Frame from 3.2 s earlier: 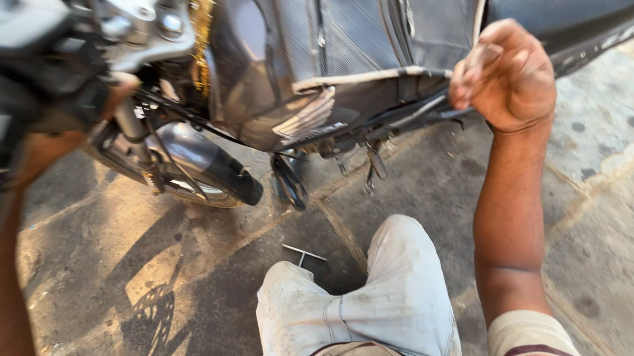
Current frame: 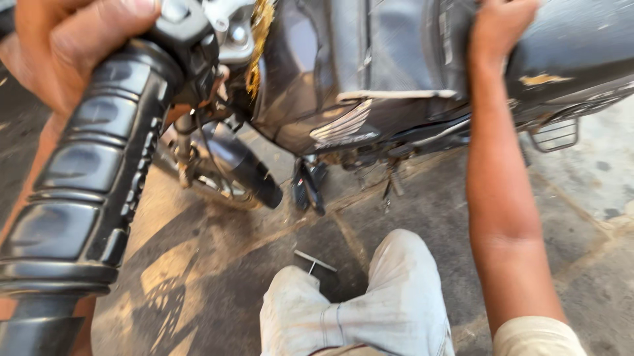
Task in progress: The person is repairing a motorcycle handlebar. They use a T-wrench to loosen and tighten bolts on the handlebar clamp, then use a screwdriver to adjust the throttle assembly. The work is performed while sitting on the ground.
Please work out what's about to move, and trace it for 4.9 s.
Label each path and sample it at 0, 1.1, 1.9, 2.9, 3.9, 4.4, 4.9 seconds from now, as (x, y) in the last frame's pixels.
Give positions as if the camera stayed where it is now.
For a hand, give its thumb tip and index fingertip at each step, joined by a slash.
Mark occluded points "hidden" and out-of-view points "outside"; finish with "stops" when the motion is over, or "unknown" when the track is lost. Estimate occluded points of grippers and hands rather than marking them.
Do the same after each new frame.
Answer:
green-handled screwdriver with yellow shaft: hidden outside (258, 121) (266, 123) (296, 95) stops
motorcycle handlebar with black ribbed grip: (124, 104) (150, 86) (134, 93) (164, 84) (270, 19) outside (291, 5)
left hand: (173, 12)/outside (173, 35)/(152, 16) (188, 39)/(134, 12) (198, 25)/(160, 1) (270, 32)/outside (297, 26)/outside (288, 24)/outside
right hand: outside outside (261, 147)/(267, 128) (259, 144)/(271, 129) (308, 105)/(287, 113) (314, 98)/(294, 113) (321, 103)/(296, 113)

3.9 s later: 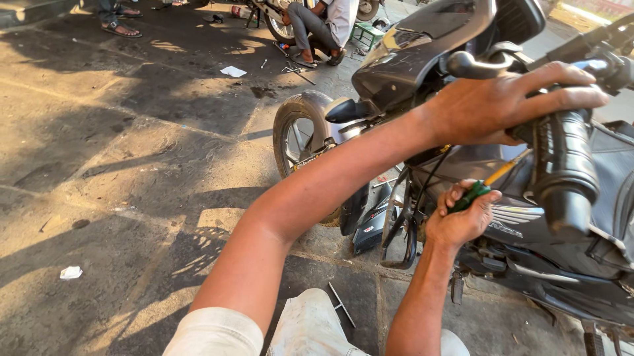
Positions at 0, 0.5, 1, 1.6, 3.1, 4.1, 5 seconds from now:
green-handled screwdriver with yellow shaft: (492, 179) (499, 178) (496, 181) hidden (461, 172) (459, 170) (464, 175)
motorcycle handlebar with black ribbed grip: (560, 129) (572, 124) (565, 128) (511, 120) (488, 109) (481, 108) (491, 117)
left hand: (528, 131)/(592, 99) (532, 138)/(583, 89) (531, 133)/(579, 98) (503, 118)/(553, 81) (514, 102)/(560, 75) (511, 105)/(550, 75) (520, 105)/(564, 85)
right hand: (498, 193)/(470, 186) (511, 192)/(477, 189) (512, 199)/(477, 190) (487, 190)/(461, 180) (464, 188)/(445, 188) (460, 189)/(441, 189) (472, 195)/(447, 191)

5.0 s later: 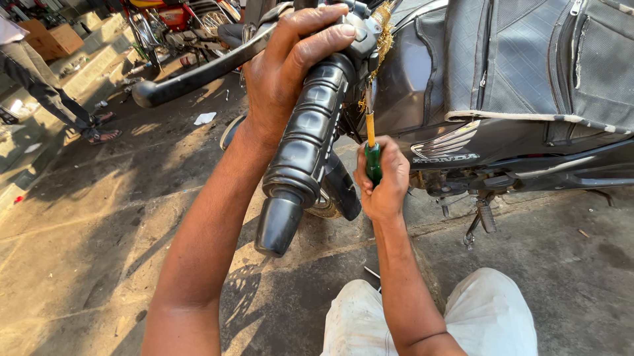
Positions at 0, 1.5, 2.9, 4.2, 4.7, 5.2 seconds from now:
green-handled screwdriver with yellow shaft: (371, 134) (385, 125) (374, 128) (364, 138) stops
motorcycle handlebar with black ribbed grip: (322, 91) (374, 48) (323, 80) (311, 89) (306, 94) (299, 97)
left hand: (350, 58)/(350, 29) (369, 49)/(369, 5) (321, 44)/(309, 19) (325, 51)/(318, 20) (324, 48)/(320, 15) (350, 67)/(324, 20)
right hand: (386, 152)/(368, 157) (398, 124)/(382, 131) (388, 145)/(363, 150) (395, 148)/(360, 170) (388, 153)/(360, 168) (385, 148)/(363, 175)

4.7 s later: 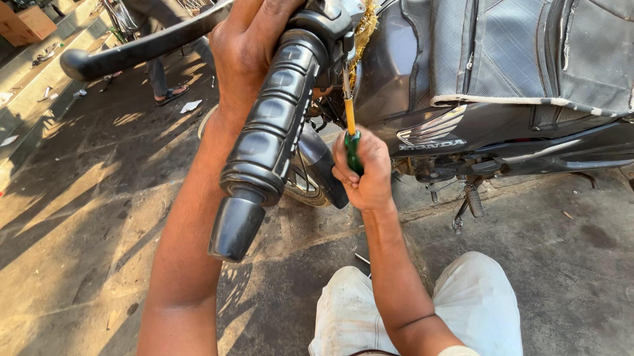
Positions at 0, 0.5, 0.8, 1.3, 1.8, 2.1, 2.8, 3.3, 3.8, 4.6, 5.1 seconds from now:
green-handled screwdriver with yellow shaft: (351, 122) (350, 125) (353, 122) (351, 120) (348, 127) (347, 122) (348, 137) (353, 130) (348, 130) (361, 124) (359, 115)
motorcycle handlebar with black ribbed grip: (289, 74) (284, 76) (281, 75) (282, 73) (283, 76) (283, 69) (291, 83) (292, 78) (289, 84) (296, 78) (326, 53)
left hand: (307, 23)/outside (335, 43)/outside (344, 59)/outside (337, 51)/outside (341, 41)/outside (344, 55)/outside (346, 53)/outside (347, 59)/outside (339, 53)/outside (334, 34)/outside (335, 32)/outside
right hand: (377, 137)/(348, 154) (373, 132)/(352, 161) (358, 143)/(340, 153) (346, 141)/(339, 145) (351, 146)/(342, 149) (368, 134)/(341, 159) (361, 144)/(344, 168) (361, 146)/(359, 140) (347, 153)/(351, 149) (358, 145)/(360, 142) (380, 123)/(374, 122)

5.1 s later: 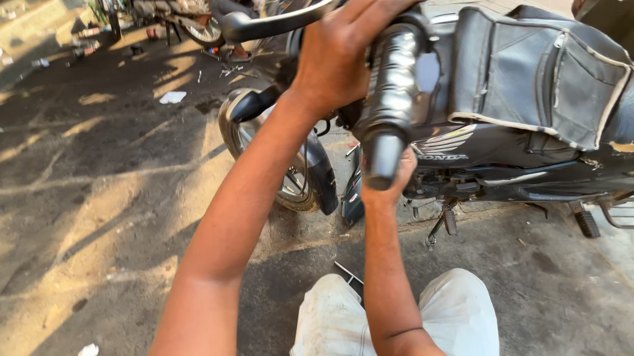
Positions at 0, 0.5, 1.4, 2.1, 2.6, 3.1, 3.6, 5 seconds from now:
green-handled screwdriver with yellow shaft: (387, 124) (386, 116) (379, 114) (381, 114) (384, 114) (383, 109) (386, 112) (400, 78)
motorcycle handlebar with black ribbed grip: (398, 57) (430, 26) (456, 44) stops
left hand: (386, 46)/outside (382, 44)/(371, 6) (396, 55)/(396, 38) (398, 56)/(398, 37) (397, 55)/(397, 37) (405, 62)/(404, 56) (402, 68)/(411, 63) (408, 76)/(394, 70)
right hand: (399, 136)/(392, 135) (385, 134)/(378, 137) (379, 123)/(373, 123) (377, 123)/(375, 121) (381, 125)/(376, 124) (389, 122)/(377, 125) (393, 122)/(376, 129) (383, 136)/(398, 128)

